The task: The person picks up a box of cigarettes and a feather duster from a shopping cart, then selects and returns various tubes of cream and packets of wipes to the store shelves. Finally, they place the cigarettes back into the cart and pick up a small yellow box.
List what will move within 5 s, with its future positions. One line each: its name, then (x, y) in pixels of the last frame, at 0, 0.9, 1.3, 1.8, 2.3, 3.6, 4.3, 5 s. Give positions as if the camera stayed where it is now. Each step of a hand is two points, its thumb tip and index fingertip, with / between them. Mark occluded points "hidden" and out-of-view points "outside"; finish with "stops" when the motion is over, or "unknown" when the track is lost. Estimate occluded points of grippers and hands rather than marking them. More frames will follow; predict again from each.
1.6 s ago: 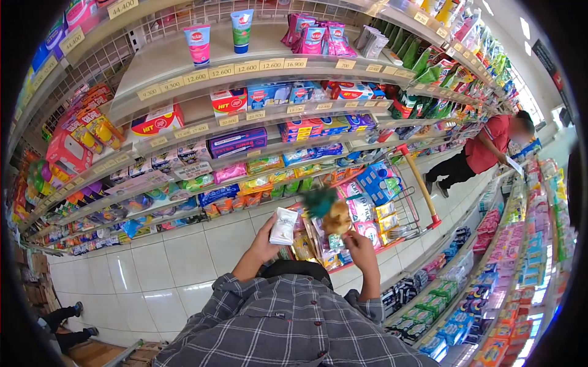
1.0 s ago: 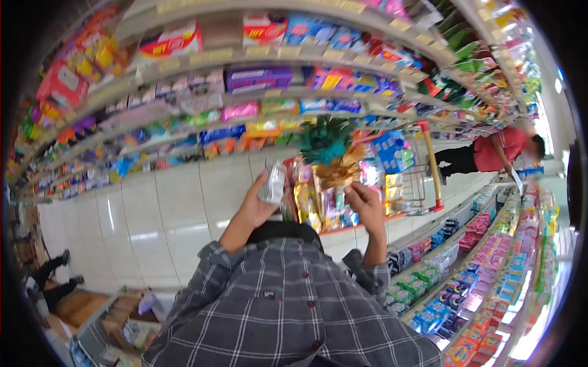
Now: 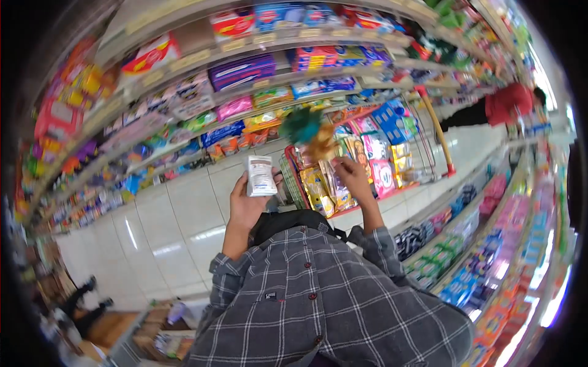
green and brown feather duster: (311, 134) (383, 144) stops
stack of white sachets: (262, 175) (396, 93) outside outside outside outside outside outside
left hand: (245, 174)/(265, 164) (399, 98)/(387, 79) outside outside outside outside outside (354, 182)/(349, 183)
right hand: (337, 167)/(335, 160) (405, 105)/(400, 92) outside outside outside outside outside (427, 178)/(427, 166)

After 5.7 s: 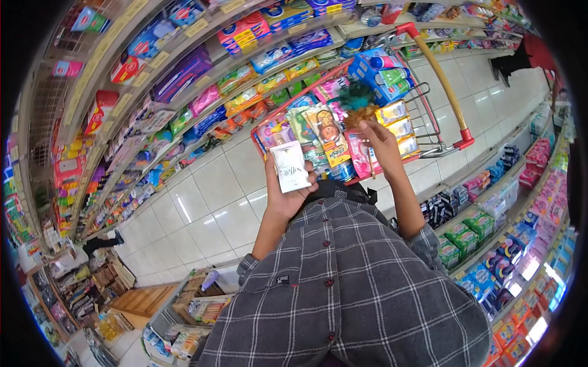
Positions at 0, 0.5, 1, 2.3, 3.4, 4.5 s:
green and brown feather duster: (358, 105) (343, 91) (228, 161) (250, 116) (400, 127) (394, 130)
stack of white sachets: (290, 167) (241, 175) (208, 187) (201, 183) (277, 162) hidden
left hand: (264, 153)/(308, 148) (218, 170)/(242, 159) (188, 173)/(207, 162) (188, 177)/(202, 168) (262, 154)/(278, 147) (278, 165)/(280, 154)
right hand: (364, 126)/(360, 125) (344, 133)/(349, 127) (243, 196)/(249, 188) (263, 162)/(269, 164) (381, 152)/(382, 150) unknown

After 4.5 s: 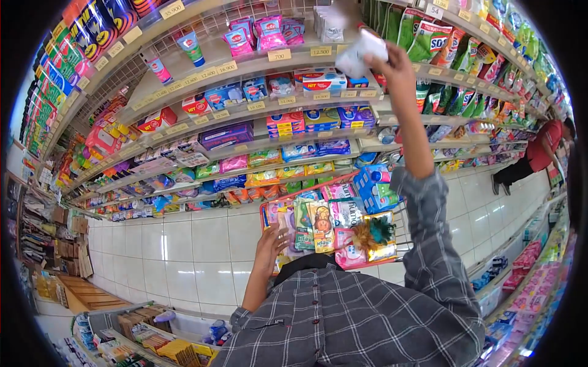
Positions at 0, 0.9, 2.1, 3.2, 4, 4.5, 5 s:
stack of white sachets: (361, 53) (340, 27) hidden hidden (334, 29) stops
green and blue lotion tube: hidden hidden hidden (331, 220) (270, 192) (183, 101) (186, 54)
left hand: (276, 231)/(280, 225) (266, 245)/(271, 241) (244, 262)/(255, 267) (331, 223)/(328, 215) (261, 211)/(272, 208) (197, 196)/(207, 191) (180, 211)/(187, 208)
right hand: (368, 57)/(379, 44) (342, 28)/(347, 12) (384, 179)/(389, 162) (345, 210)/(345, 218) (273, 185)/(272, 187) (179, 96)/(188, 91) (181, 50)/(192, 45)

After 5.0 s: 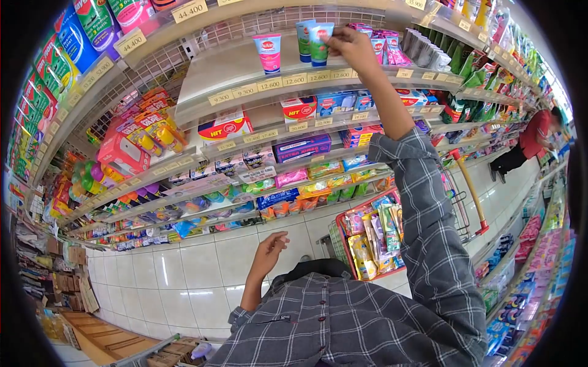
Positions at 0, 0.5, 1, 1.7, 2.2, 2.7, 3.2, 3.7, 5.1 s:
green and blue lotion tube: hidden hidden hidden hidden hidden hidden hidden (428, 220) (406, 213)
left hand: (284, 239)/(287, 234) (285, 242)/(286, 235) (278, 243)/(278, 238) (276, 243)/(279, 238) (280, 243)/(282, 242) (301, 239)/(308, 231) (331, 266)/(327, 260) (401, 241)/(395, 231) (404, 236)/(404, 233)
right hand: (323, 36)/(327, 35) (335, 21)/(330, 21) (307, 28)/(307, 29) (323, 24)/(314, 23) (372, 70)/(372, 63) (410, 231)/(419, 221) (440, 210)/(446, 196) (440, 211)/(436, 213) (419, 207)/(415, 199)

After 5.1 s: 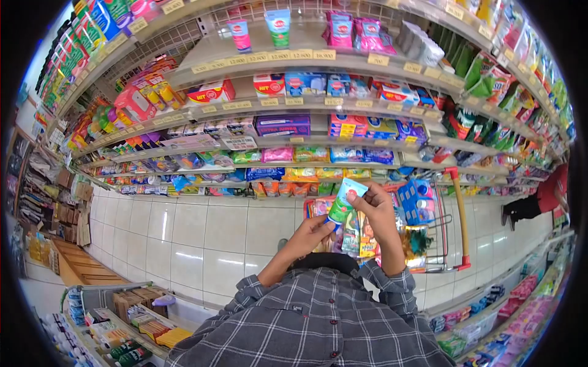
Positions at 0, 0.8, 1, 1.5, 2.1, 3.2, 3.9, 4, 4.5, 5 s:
green and blue lotion tube: (345, 203) (300, 23) (300, 13) (282, 18) (277, 18) (259, 19) hidden hidden hidden hidden
left hand: (333, 227)/(338, 225) (263, 205)/(270, 205) (259, 206)/(264, 204) (249, 207)/(254, 206) (250, 208)/(254, 208) (249, 207)/(253, 206) (245, 190)/(250, 185) (244, 200)/(248, 196) (239, 205)/(244, 203) (242, 209)/(246, 206)
right hand: (351, 196)/(352, 188) (303, 22)/(311, 16) (302, 15)/(307, 4) (295, 5)/outside (282, 3)/outside (278, 8)/(284, 4) (235, 24)/(234, 13) (237, 24)/(235, 15) (229, 27)/(229, 21) (225, 30)/(229, 24)

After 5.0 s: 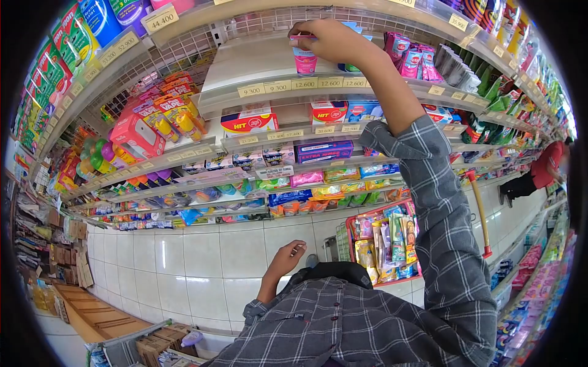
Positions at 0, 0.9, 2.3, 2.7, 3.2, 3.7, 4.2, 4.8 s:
pink and blue lotion tube: (304, 55) (305, 54) (325, 59) hidden hidden hidden hidden hidden
pink and blue lotion tube: hidden hidden hidden hidden hidden (405, 232) (333, 258) (351, 263)
left hand: (305, 249)/(305, 244) (307, 250)/(307, 246) (368, 271)/(365, 258) (468, 322)/(469, 319) (477, 339)/(474, 336) (373, 262)/(376, 252) (319, 251)/(326, 239) (347, 271)/(353, 257)
right hand: (297, 44)/(296, 34) (301, 45)/(301, 30) (436, 241)/(440, 235) (445, 192)/(452, 183) (453, 183)/(458, 181) (419, 240)/(419, 234) (343, 274)/(343, 256) (344, 274)/(348, 264)

